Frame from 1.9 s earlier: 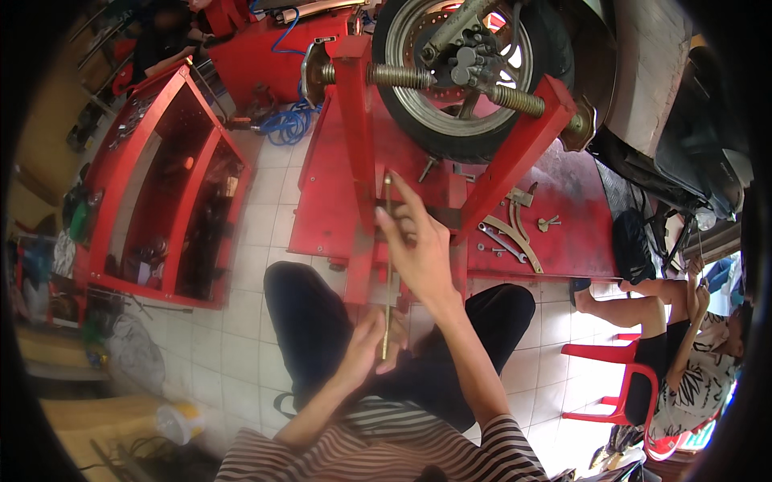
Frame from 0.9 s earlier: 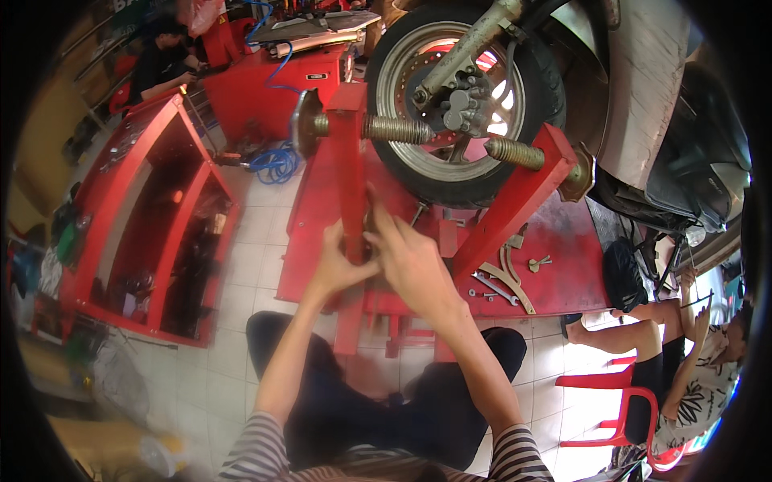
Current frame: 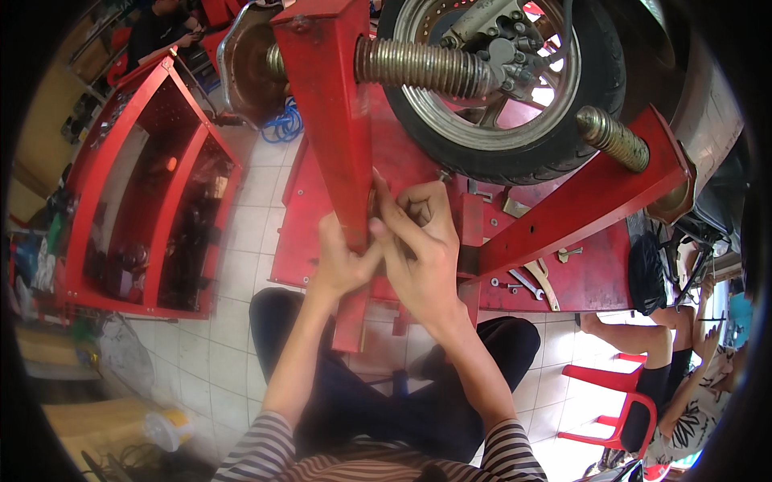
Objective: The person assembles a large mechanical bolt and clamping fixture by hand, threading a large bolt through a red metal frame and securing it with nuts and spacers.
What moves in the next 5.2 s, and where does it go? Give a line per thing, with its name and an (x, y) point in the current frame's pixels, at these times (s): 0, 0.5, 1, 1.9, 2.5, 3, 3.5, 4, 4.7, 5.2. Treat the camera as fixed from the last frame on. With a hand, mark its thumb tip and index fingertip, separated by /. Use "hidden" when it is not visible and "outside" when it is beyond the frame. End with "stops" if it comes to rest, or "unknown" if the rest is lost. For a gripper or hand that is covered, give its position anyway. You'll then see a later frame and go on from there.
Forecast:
curved brass-coloured flat bracket: (372, 247) (367, 284) (373, 290) (363, 308) hidden hidden hidden hidden hidden hidden
silver hex bolt: (515, 286) (515, 286) (515, 286) (543, 294) (433, 193) (327, 160) (329, 188) (332, 188) (334, 186) (348, 194)
left hand: (389, 229)/(376, 202) (362, 216)/(335, 177) (371, 208)/(359, 183) (389, 216)/(374, 187) (392, 217)/(374, 182) (404, 223)/(377, 186) (414, 228)/(380, 191) (415, 228)/(382, 189) (414, 229)/(382, 192) (408, 229)/(371, 195)
right hand: (374, 222)/(370, 193) (360, 260)/(375, 201) (567, 251)/(569, 248) (540, 293)/(541, 287) (436, 177)/(440, 162) (327, 143)/(323, 147) (335, 173)/(326, 178) (338, 173)/(332, 180) (325, 171)/(336, 178) (364, 108)/(350, 189)

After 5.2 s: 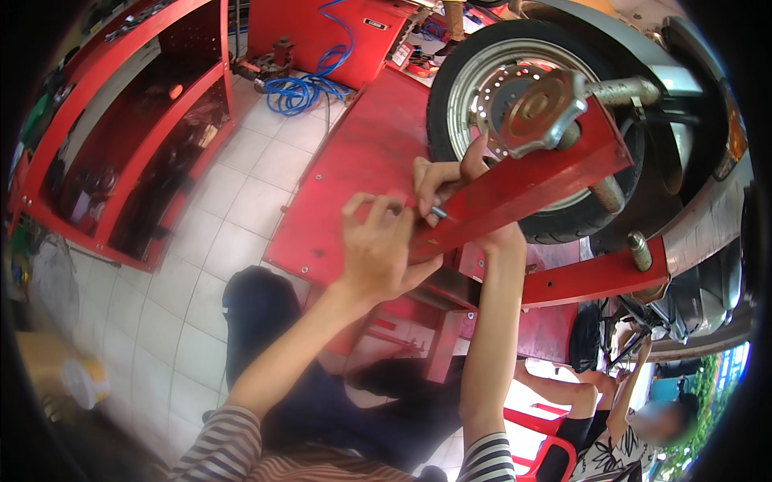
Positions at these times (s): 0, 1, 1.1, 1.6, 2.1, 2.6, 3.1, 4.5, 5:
curved brass-coloured flat bracket: hidden (394, 306) (392, 306) (380, 309) (381, 269) (399, 277) (394, 270) (372, 280) (381, 278)
silver hex bolt: (437, 212) (397, 203) (397, 204) (405, 194) (392, 195) hidden hidden (428, 217) (437, 219)
left hand: (438, 252)/(417, 211) (418, 237)/(399, 191) (417, 235)/(398, 191) (427, 234)/(401, 185) (427, 241)/(392, 187) (385, 199)/(380, 183) (378, 193)/(378, 195) (418, 249)/(400, 215) (424, 264)/(399, 212)
right hand: (475, 143)/(419, 203) (416, 284)/(438, 269) (405, 317)/(426, 304) (356, 341)/(371, 335) (361, 322)/(369, 315) (369, 323)/(370, 320) (364, 328)/(366, 319) (354, 336)/(358, 329) (353, 338)/(355, 329)

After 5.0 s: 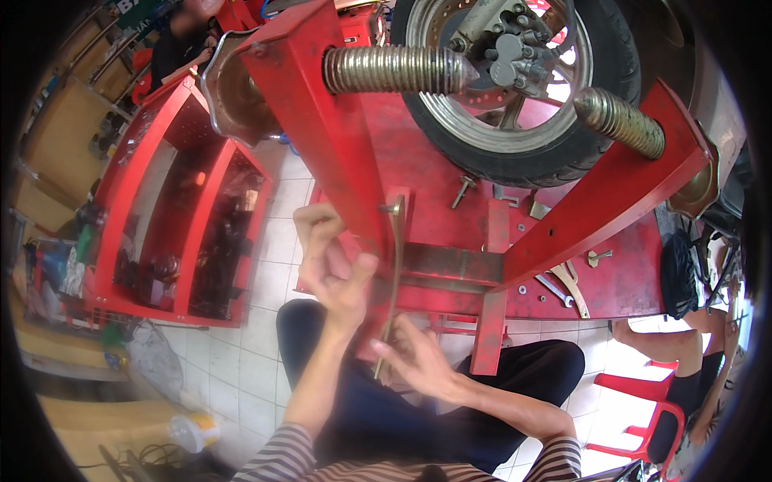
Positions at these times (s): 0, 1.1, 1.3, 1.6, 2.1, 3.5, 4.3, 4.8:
curved brass-coloured flat bracket: (397, 280) (404, 292) (403, 293) (409, 289) (408, 287) (405, 283) (394, 296) (391, 294)
silver hex bolt: (387, 208) (371, 204) (370, 202) (374, 201) (398, 206) stops
left hand: (379, 259)/(351, 216) (404, 238)/(373, 217) (404, 238)/(374, 214) (403, 237)/(376, 211) (392, 237)/(364, 213) (387, 238)/(360, 213) (397, 219)/(357, 211) (396, 214)/(354, 216)
right hand: (376, 344)/(384, 335) (384, 338)/(388, 330) (382, 340)/(387, 332) (389, 341)/(391, 334) (388, 347)/(395, 339) (386, 350)/(392, 341) (382, 353)/(388, 340) (395, 347)/(418, 314)

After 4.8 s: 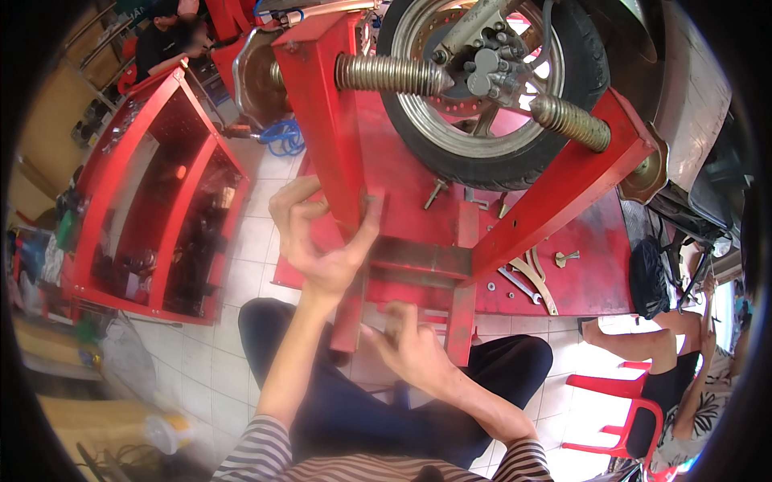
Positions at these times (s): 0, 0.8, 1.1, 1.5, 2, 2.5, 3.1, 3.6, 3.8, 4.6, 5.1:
curved brass-coloured flat bracket: (365, 280) (366, 284) (365, 281) (368, 280) (368, 281) (366, 281) (355, 295) hidden hidden hidden (359, 291)
silver hex bolt: (370, 199) (354, 192) (351, 192) (348, 191) (348, 191) (350, 190) (376, 196) (361, 189) (361, 189) (359, 190) (373, 192)
small metal washer: (491, 287) (491, 287) (490, 285) (490, 284) (490, 284) hidden hidden (381, 199) (379, 197) hidden hidden
left hand: (372, 206)/(333, 205) (359, 198)/(333, 193) (359, 204)/(327, 195) (359, 203)/(327, 191) (357, 204)/(327, 193) (358, 204)/(324, 193) (374, 210)/(343, 201) (377, 219)/(350, 203) (376, 219)/(348, 203) (380, 218)/(348, 206) (374, 207)/(342, 194)
right hand: (368, 338)/(390, 305) (518, 258)/(524, 252) (495, 285)/(498, 271) (495, 287)/(500, 276) (494, 286)/(499, 274) (495, 288)/(496, 271) (437, 353)/(430, 347) (398, 206)/(404, 199) (399, 206)/(407, 202) (389, 219)/(418, 181) (536, 288)/(541, 287)

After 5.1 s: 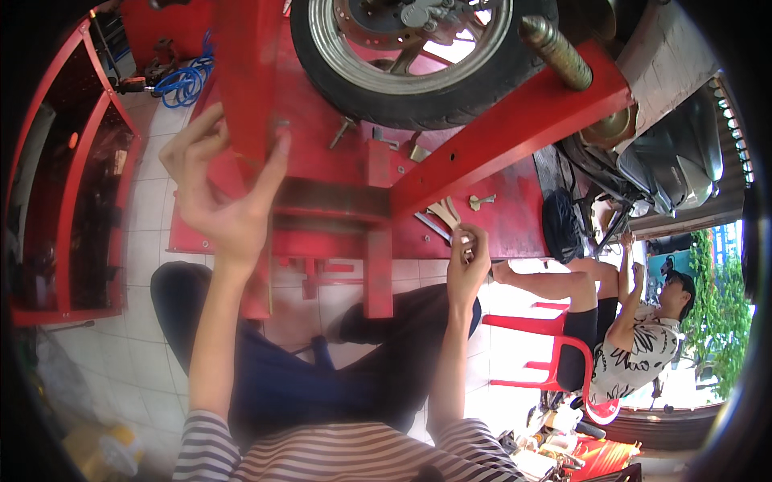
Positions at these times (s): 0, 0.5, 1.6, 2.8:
silver hex bolt: (281, 123) (275, 122) (290, 130) (259, 127)
small silver hex nut: (438, 241) (433, 239) (309, 134) (298, 128)
right hand: (455, 232)/(460, 230) (433, 241)/(439, 235) (320, 144)/(325, 124) (317, 140)/(316, 117)

